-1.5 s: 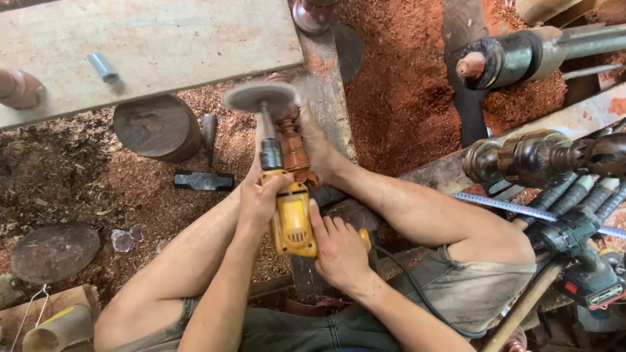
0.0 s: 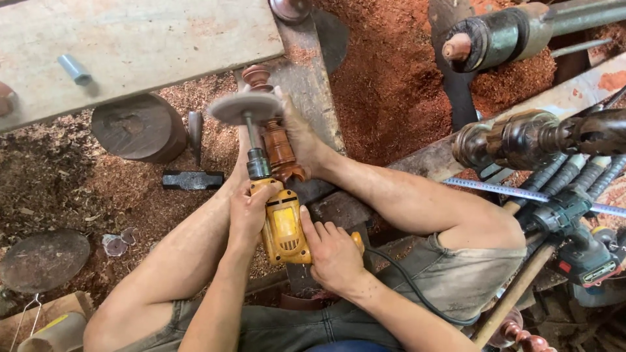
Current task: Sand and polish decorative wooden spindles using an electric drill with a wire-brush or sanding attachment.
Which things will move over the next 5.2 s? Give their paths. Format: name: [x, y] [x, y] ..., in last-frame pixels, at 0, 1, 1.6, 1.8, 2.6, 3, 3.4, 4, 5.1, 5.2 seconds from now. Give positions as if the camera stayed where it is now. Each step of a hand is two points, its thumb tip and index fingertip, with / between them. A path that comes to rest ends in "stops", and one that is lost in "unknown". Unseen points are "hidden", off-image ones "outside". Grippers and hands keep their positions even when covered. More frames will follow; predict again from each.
yellow electric drill with sanding wheel: [276, 203] [289, 214] [273, 214] [273, 214] [274, 222] [306, 223] [276, 228] [313, 229] [318, 235] [312, 238]
left hand: [278, 186]/[275, 182] [296, 201]/[291, 195] [272, 197]/[272, 194] [271, 195]/[271, 193] [270, 205]/[270, 202] [311, 209]/[303, 202] [276, 212]/[272, 207] [316, 217]/[309, 213] [319, 222]/[312, 217] [315, 226]/[309, 220]
right hand: [319, 258]/[307, 207] [321, 278]/[319, 225] [321, 268]/[304, 217] [323, 262]/[303, 214] [322, 278]/[303, 224] [336, 285]/[334, 233] [318, 288]/[304, 229] [345, 295]/[340, 240] [353, 301]/[346, 246] [351, 301]/[341, 247]

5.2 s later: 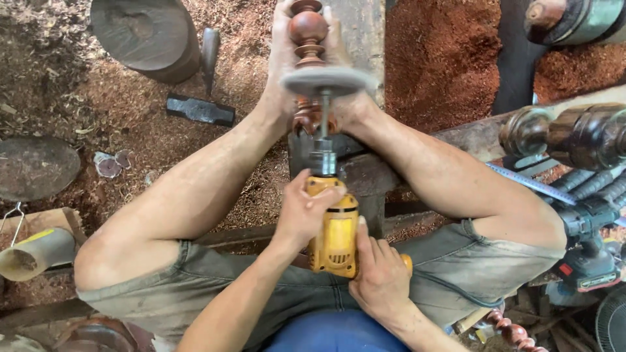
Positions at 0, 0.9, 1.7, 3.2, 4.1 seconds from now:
yellow electric drill with sanding wheel: [334, 202] [337, 217] [316, 221] [329, 245] [354, 228]
left hand: [341, 190]/[334, 183] [343, 203]/[336, 198] [317, 206]/[311, 204] [327, 229]/[323, 224] [362, 213]/[354, 209]
right hand: [361, 274]/[364, 218] [364, 285]/[367, 230] [362, 299]/[351, 233] [372, 310]/[361, 253] [381, 301]/[388, 243]

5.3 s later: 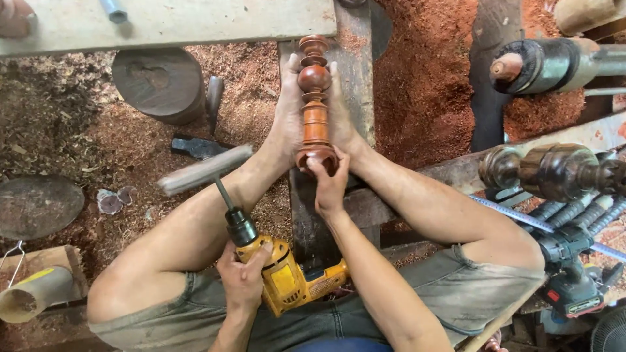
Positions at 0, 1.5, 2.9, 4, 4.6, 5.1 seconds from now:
yellow electric drill with sanding wheel: [274, 263] [278, 260] [298, 157] [305, 148] [322, 149] [329, 151]
reddish turned wooden spindle: [314, 106] [303, 118] [324, 94] stops
left hand: [267, 245]/[258, 238] [274, 245]/[265, 234] [297, 131]/[291, 130] [309, 127]/[302, 121] [327, 132]/[317, 128] [337, 130]/[322, 129]
right hand: [311, 161]/[330, 145] [307, 186]/[313, 168] [335, 219]/[332, 161] [330, 205]/[335, 148] [330, 208]/[347, 159] [325, 208]/[352, 160]

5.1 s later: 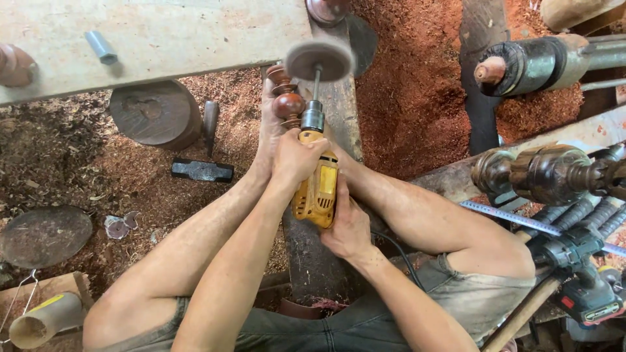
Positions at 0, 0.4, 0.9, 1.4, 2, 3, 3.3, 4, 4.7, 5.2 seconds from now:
yellow electric drill with sanding wheel: [320, 164] [303, 164] [292, 163] [301, 165] [309, 170] [314, 176] [291, 187] [313, 193] [310, 193] [323, 193]
left hand: [326, 143]/[312, 142] [309, 148]/[302, 145] [291, 141]/[285, 140] [306, 146]/[290, 125] [315, 149]/[286, 111] [321, 156]/[315, 155] [292, 166]/[290, 160] [321, 173]/[313, 167] [316, 172]/[307, 166] [331, 174]/[322, 172]
right hand: [322, 220]/[343, 171] [320, 222]/[330, 171] [329, 218]/[320, 161] [332, 223]/[330, 167] [336, 229]/[338, 172] [340, 238]/[344, 180] [328, 247]/[321, 187] [336, 252]/[341, 197] [337, 251]/[337, 195] [342, 251]/[351, 197]

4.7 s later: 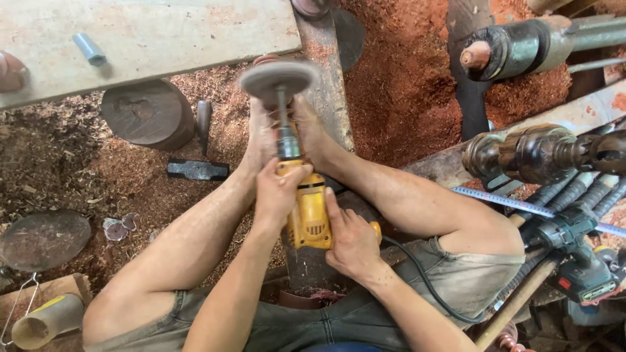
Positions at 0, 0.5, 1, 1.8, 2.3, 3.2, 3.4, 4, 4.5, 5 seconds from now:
yellow electric drill with sanding wheel: [303, 189] [316, 188] [307, 195] [294, 194] [308, 192] [277, 201] [271, 208] [229, 225] [233, 217] [241, 212]
reddish turned wooden spindle: [277, 121] [277, 121] [277, 121] [277, 121] [277, 121] [248, 136] [257, 140] [273, 134] [290, 124] [282, 122]
left hand: [308, 168]/[300, 163] [323, 169]/[314, 168] [311, 176]/[304, 170] [294, 173]/[289, 170] [316, 172]/[308, 167] [271, 189]/[274, 162] [265, 200]/[269, 167] [221, 212]/[220, 183] [229, 201]/[224, 175] [235, 191]/[232, 180]
right hand: [334, 245]/[330, 190] [339, 244]/[344, 191] [335, 252]/[333, 197] [331, 248]/[322, 191] [331, 249]/[336, 193] [279, 168]/[278, 152] [280, 169]/[282, 147] [323, 152]/[313, 153] [334, 156]/[298, 161] [322, 159]/[296, 160]

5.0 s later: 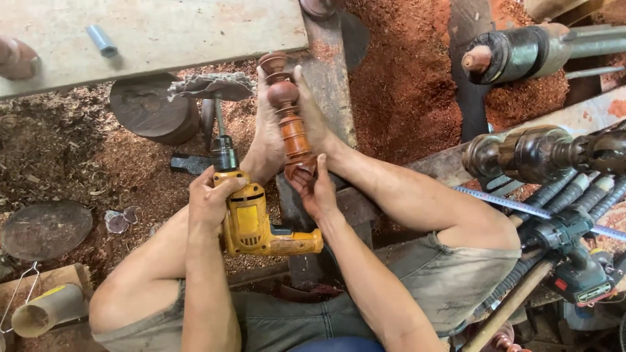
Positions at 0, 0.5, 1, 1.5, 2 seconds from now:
yellow electric drill with sanding wheel: [245, 202] [249, 205] [294, 201] [306, 197] [292, 198]
left hand: [240, 181]/[237, 171] [246, 182]/[242, 175] [296, 182]/[290, 179] [316, 180]/[303, 171] [295, 179]/[284, 173]
right hand: [325, 156]/[299, 157] [320, 156]/[302, 160] [332, 251]/[323, 205] [328, 258]/[333, 206] [330, 247]/[321, 201]

